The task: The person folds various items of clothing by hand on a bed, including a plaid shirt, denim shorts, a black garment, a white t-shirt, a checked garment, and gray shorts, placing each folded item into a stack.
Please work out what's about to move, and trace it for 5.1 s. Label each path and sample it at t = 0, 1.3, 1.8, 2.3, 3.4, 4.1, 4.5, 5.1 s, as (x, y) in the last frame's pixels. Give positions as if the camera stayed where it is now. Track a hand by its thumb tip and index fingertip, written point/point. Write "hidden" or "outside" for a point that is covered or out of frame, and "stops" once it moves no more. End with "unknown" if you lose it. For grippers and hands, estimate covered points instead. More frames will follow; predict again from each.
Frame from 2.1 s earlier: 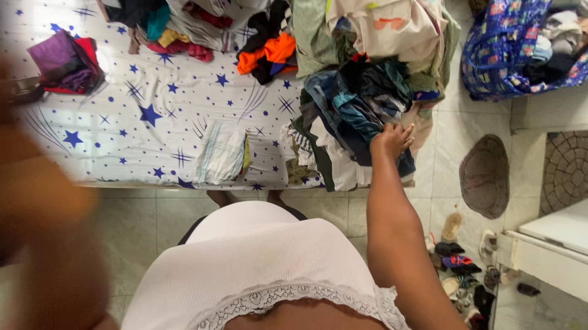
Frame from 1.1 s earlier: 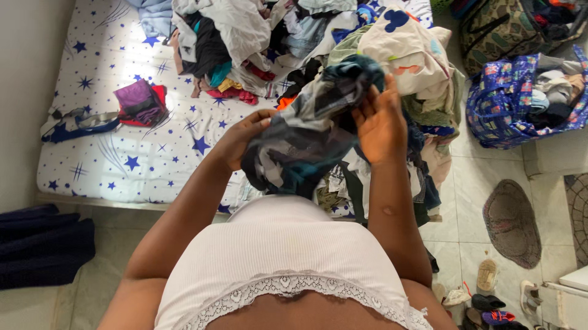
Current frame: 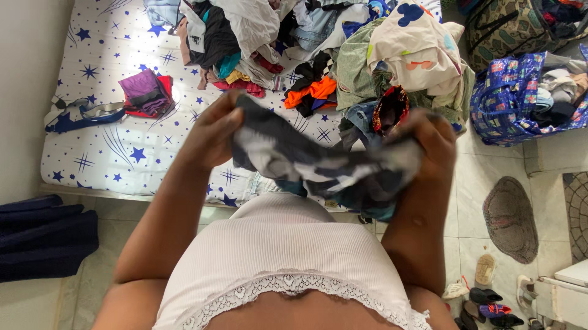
blue-gray plaid shorts: (322, 165) (289, 149) (286, 144) (291, 165) (285, 124) (254, 131) (272, 139) (279, 154)
left hand: (240, 113)/(249, 105) (262, 139)/(255, 127) (287, 123)/(278, 77) (331, 119)/(327, 109) (258, 50)/(243, 47) (277, 29)/(266, 33) (273, 52)/(261, 45) (375, 218)/(366, 192)
right hand: (418, 117)/(404, 118) (326, 124)/(324, 121) (328, 104)/(318, 104) (304, 144)/(293, 146) (381, 158)/(382, 155) (299, 156)/(304, 136) (336, 144)/(335, 138) (319, 157)/(316, 128)

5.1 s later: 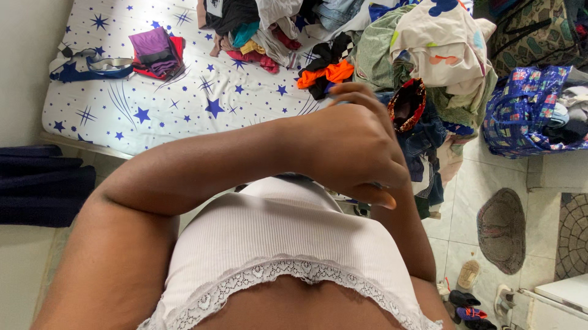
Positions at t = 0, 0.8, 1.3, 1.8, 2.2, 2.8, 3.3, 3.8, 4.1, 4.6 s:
blue-gray plaid shorts: (298, 132) (302, 152) (310, 170) (295, 123) (308, 96) (286, 161) (278, 167) stops
red patterned bonnet: (407, 105) (407, 105) (407, 105) (407, 105) (407, 105) (407, 105) (407, 105) (399, 114) (389, 96) (302, 87)
dark blue denim shorts: (418, 145) (418, 145) (418, 145) (418, 145) (418, 145) (418, 145) (418, 145) (418, 145) (418, 145) (454, 94)
left hand: (398, 210)/(391, 182) (334, 73)/(330, 55) (273, 135)/(297, 156) (274, 118)/(283, 121) (292, 111)/(303, 112) (253, 161)/(255, 163) (268, 152)/(259, 151) (265, 151)/(251, 140) (322, 141)/(309, 125) (303, 99)/(290, 103)
right hand: (346, 139)/(348, 107) (341, 145)/(342, 129) (339, 165)/(328, 158) (365, 128)/(356, 122) (331, 103)/(308, 99) (293, 155)/(292, 151) (281, 163)/(286, 165) (380, 142)/(391, 132) (371, 131)/(377, 130) (435, 145)/(460, 136)

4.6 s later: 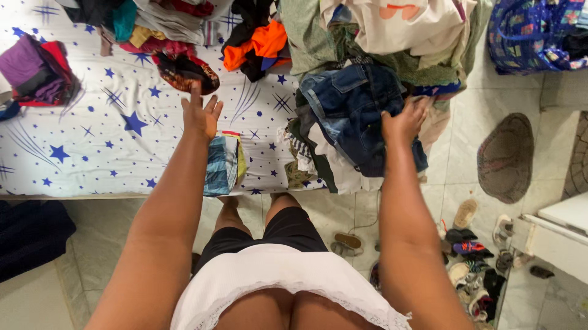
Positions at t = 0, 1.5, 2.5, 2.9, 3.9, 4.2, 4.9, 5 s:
red patterned bonnet: (187, 72) (179, 44) stops
dark blue denim shorts: (356, 110) hidden hidden outside (209, 140) (171, 321) stops
navy blue garment: (339, 157) (339, 157) (339, 157) (339, 157) (339, 157) (339, 157) (339, 157) (333, 136)
left hand: (195, 88)/(187, 93) (66, 226)/(83, 184) (35, 260)/(146, 228) (147, 292)/(160, 279) (233, 193)/(235, 188) (240, 191)/(243, 185) (236, 187)/(240, 184) (233, 188)/(238, 185)
right hand: (390, 109)/(421, 91) (234, 252)/(242, 214) (156, 315)/(134, 277) (131, 315)/(98, 282) (250, 163)/(256, 154) (255, 155)/(266, 144) (364, 134)/(365, 124) (366, 131)/(370, 127)

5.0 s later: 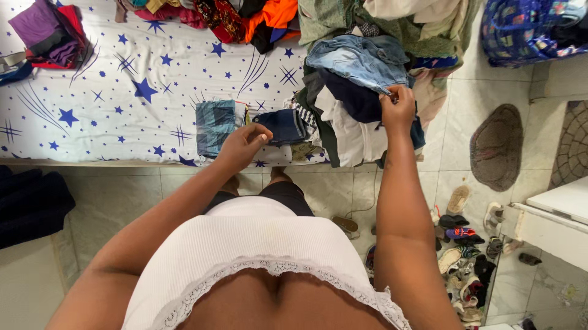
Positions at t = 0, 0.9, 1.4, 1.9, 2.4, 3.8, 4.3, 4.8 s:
light blue denim shorts: (360, 62) (234, 99) (172, 147) (210, 168) (232, 127) (168, 206) (245, 141) (222, 195)
navy blue garment: (356, 97) (300, 206) hidden hidden hidden hidden hidden hidden
left hand: (266, 137)/(269, 136) (242, 47)/(242, 25) (132, 126)/(175, 99) (60, 208)/(68, 173) (149, 110)/(126, 93) (181, 147)/(223, 76) (225, 199)/(245, 175) (206, 215)/(213, 205)
right hand: (387, 96)/(390, 91) (284, 133)/(291, 108) (271, 123)/(252, 56) (307, 168)/(295, 132) (301, 96)/(303, 76) (174, 204)/(215, 124) (274, 129)/(283, 108) (231, 197)/(205, 183)

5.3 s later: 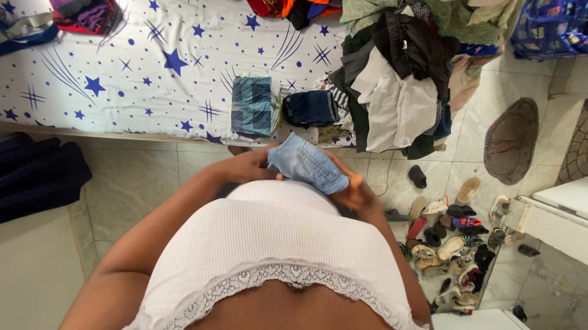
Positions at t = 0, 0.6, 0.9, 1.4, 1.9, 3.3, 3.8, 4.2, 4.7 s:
dark blue denim shorts: (310, 108) (310, 108) (310, 108) (316, 112) (324, 55) (317, 20) stops
light blue denim shorts: (308, 163) (319, 119) (316, 114) (312, 117) (310, 82) (319, 58) stops
black shorts: (413, 48) (413, 48) (413, 48) (413, 48) (413, 48) (418, 62) (403, 96) (424, 104) (431, 49)
left hand: (282, 180)/(293, 156) (311, 129)/(298, 121) (304, 124)/(296, 110) (304, 127)/(288, 115) (298, 131)/(297, 133) (367, 100)/(374, 85) (378, 95)/(386, 81) (383, 68)/(378, 44) (369, 76)/(362, 55)
right hand: (364, 178)/(310, 157) (318, 142)/(316, 137) (318, 153)/(318, 150) (313, 136)/(310, 138) (318, 103)/(320, 100) (435, 66)/(444, 49) (497, 68)/(502, 52) (510, 109)/(517, 101) (535, 63)/(532, 52)

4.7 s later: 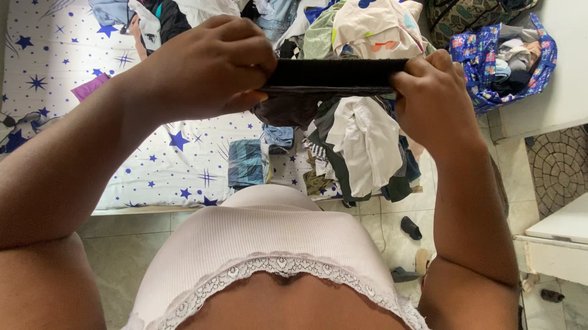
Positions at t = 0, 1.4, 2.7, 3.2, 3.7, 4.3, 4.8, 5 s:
black shorts: (317, 87) (270, 87) (241, 129) (270, 111) (279, 108) (279, 108) (279, 108) hidden
white garment: (366, 142) (366, 142) (366, 142) (366, 142) (366, 142) (360, 51) (372, 117) (347, 122)
left hand: (268, 105)/(259, 91) (288, 120)/(294, 85) (245, 170)/(255, 167) (238, 166)/(242, 166) (268, 166)/(273, 166) (282, 157)/(286, 156) (325, 138)/(327, 130) (282, 95)/(285, 89)
right hand: (399, 90)/(395, 84) (306, 100)/(312, 67) (280, 187)/(277, 170) (281, 134)/(282, 135) (284, 144)/(295, 140) (353, 90)/(357, 91) (424, 103)/(419, 102) (433, 103)/(424, 118)

